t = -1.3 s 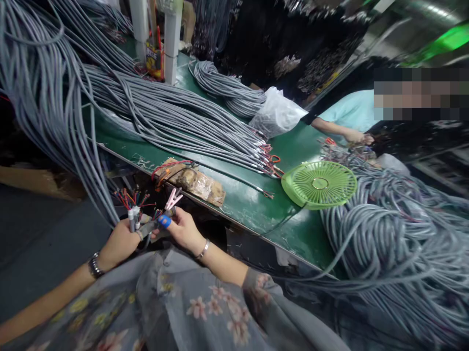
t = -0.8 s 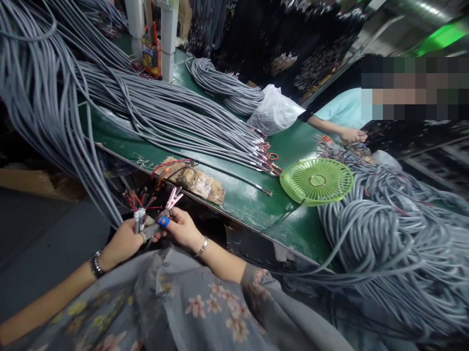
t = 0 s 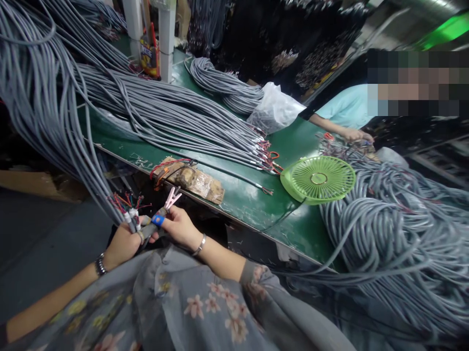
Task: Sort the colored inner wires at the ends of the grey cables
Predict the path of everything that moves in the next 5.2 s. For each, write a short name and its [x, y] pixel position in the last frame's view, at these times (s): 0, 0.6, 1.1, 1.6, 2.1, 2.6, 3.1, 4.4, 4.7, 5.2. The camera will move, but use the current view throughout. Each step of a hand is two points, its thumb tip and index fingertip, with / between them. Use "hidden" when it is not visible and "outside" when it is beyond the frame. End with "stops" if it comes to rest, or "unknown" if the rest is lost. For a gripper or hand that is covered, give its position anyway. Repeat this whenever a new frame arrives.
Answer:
bundle of grey cables with colored wire ends: [133, 220] [131, 222] [133, 217] [130, 217] [125, 214] [137, 205] [143, 203] [135, 207] [139, 206] [139, 206]
left hand: [160, 229]/[153, 234] [160, 232]/[155, 243] [162, 228]/[156, 237] [161, 223]/[155, 231] [159, 222]/[152, 226] [169, 223]/[157, 229] stops
right hand: [148, 221]/[159, 217] [170, 202]/[175, 207] [149, 219]/[158, 218] [154, 218]/[163, 220] [160, 214]/[166, 218] [175, 185]/[170, 203] [177, 180]/[164, 193] [177, 189]/[173, 201] [176, 181]/[168, 193] [173, 182]/[168, 194]

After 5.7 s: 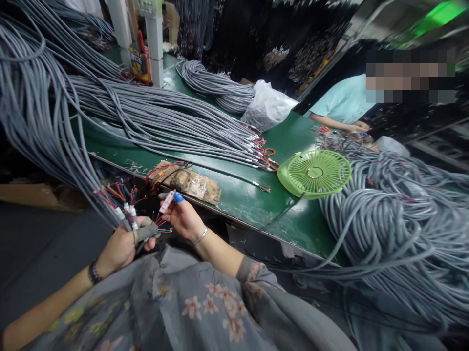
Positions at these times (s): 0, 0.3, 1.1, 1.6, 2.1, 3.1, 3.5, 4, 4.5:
bundle of grey cables with colored wire ends: [128, 216] [127, 216] [123, 219] [128, 217] [121, 222] [131, 226] [129, 218] [135, 218] [126, 223]
left hand: [160, 227]/[153, 239] [163, 223]/[156, 233] [160, 224]/[154, 232] [164, 220]/[158, 229] [154, 225]/[153, 232] [161, 230]/[157, 237] [164, 223]/[158, 229] [168, 221]/[161, 227] [158, 223]/[156, 230]
right hand: [171, 187]/[163, 200] [170, 190]/[165, 200] [171, 190]/[167, 200] [170, 186]/[165, 196] [174, 190]/[164, 206] [152, 223]/[160, 224] [170, 192]/[164, 207] [171, 184]/[162, 196] [170, 188]/[163, 199]

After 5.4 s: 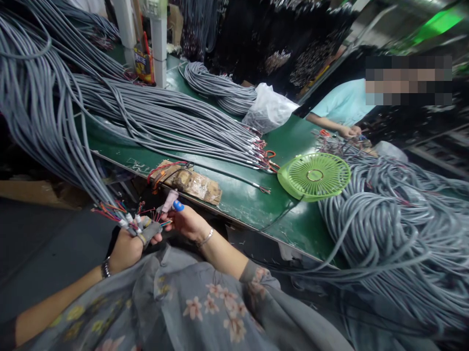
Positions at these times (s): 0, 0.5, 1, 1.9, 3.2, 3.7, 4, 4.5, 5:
bundle of grey cables with colored wire ends: [131, 224] [151, 228] [140, 224] [143, 231] [130, 226] [136, 228] [127, 227] [128, 226] [134, 228]
left hand: [163, 226]/[157, 232] [166, 240]/[162, 241] [165, 234]/[156, 238] [170, 244]/[159, 243] [161, 235]/[153, 237] [166, 239]/[154, 238] [157, 231]/[152, 232] [159, 232]/[149, 233] [162, 236]/[154, 235]
right hand: [170, 198]/[164, 212] [155, 233]/[160, 229] [157, 224]/[164, 223] [150, 230]/[157, 228] [148, 225]/[158, 224] [146, 222]/[156, 222] [163, 211]/[169, 215] [146, 222]/[157, 223] [157, 208]/[165, 214]

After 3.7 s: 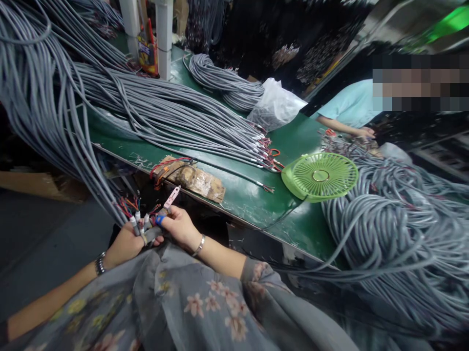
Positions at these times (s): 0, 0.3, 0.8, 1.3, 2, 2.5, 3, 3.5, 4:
bundle of grey cables with colored wire ends: [138, 223] [128, 222] [130, 221] [136, 223] [137, 207] [142, 207] [134, 212] [140, 210] [128, 216]
left hand: [168, 235]/[156, 234] [159, 226]/[154, 227] [161, 228]/[151, 228] [164, 232]/[156, 231] [171, 218]/[163, 220] [174, 221]/[164, 224] [167, 221]/[159, 224] [172, 220]/[164, 224] [164, 223]/[156, 225]
right hand: [149, 218]/[158, 217] [165, 207]/[171, 211] [148, 217]/[159, 219] [159, 204]/[167, 210] [180, 186]/[175, 201] [178, 179]/[167, 192] [174, 187]/[168, 197] [176, 179]/[165, 193] [176, 183]/[168, 195]

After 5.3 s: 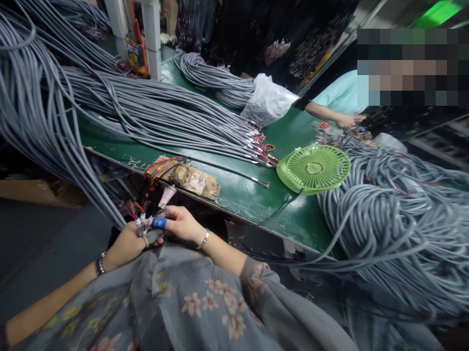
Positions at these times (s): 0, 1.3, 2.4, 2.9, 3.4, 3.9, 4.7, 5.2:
bundle of grey cables with colored wire ends: [143, 223] [127, 219] [123, 218] [125, 218] [123, 216] [134, 208] stops
left hand: [165, 235]/[158, 236] [160, 228]/[150, 225] [158, 227]/[150, 227] [158, 228]/[149, 225] [158, 226]/[149, 225] [167, 218]/[158, 217] stops
right hand: [151, 226]/[156, 221] [151, 217]/[159, 217] [147, 215]/[154, 214] [156, 216]/[157, 220] [174, 185]/[172, 200] [171, 180]/[164, 193] [170, 178]/[166, 195] [172, 179]/[161, 195]

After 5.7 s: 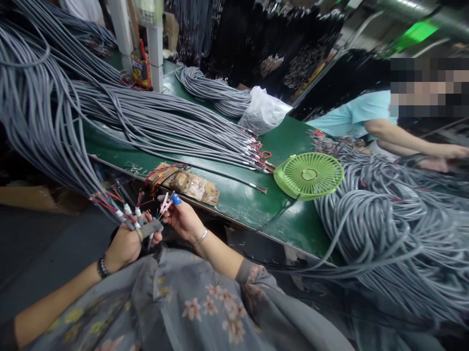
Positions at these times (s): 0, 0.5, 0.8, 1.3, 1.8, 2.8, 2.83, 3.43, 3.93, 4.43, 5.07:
bundle of grey cables with colored wire ends: [130, 216] [134, 215] [127, 221] [132, 215] [125, 220] [130, 218] [130, 219] [124, 219] [129, 220] [123, 224] [137, 228]
left hand: [165, 224]/[155, 225] [166, 224]/[157, 224] [160, 229]/[152, 228] [164, 223]/[155, 223] [162, 227]/[154, 228] [164, 225]/[152, 223] [163, 226]/[152, 224] [162, 221]/[146, 219] unknown
right hand: [168, 191]/[163, 203] [169, 186]/[161, 199] [171, 190]/[163, 203] [168, 189]/[160, 199] [170, 189]/[163, 200] [172, 187]/[161, 199] [173, 187]/[161, 200] [169, 193]/[165, 203] [166, 189]/[161, 198] [170, 191]/[160, 204] [151, 221]/[161, 222]

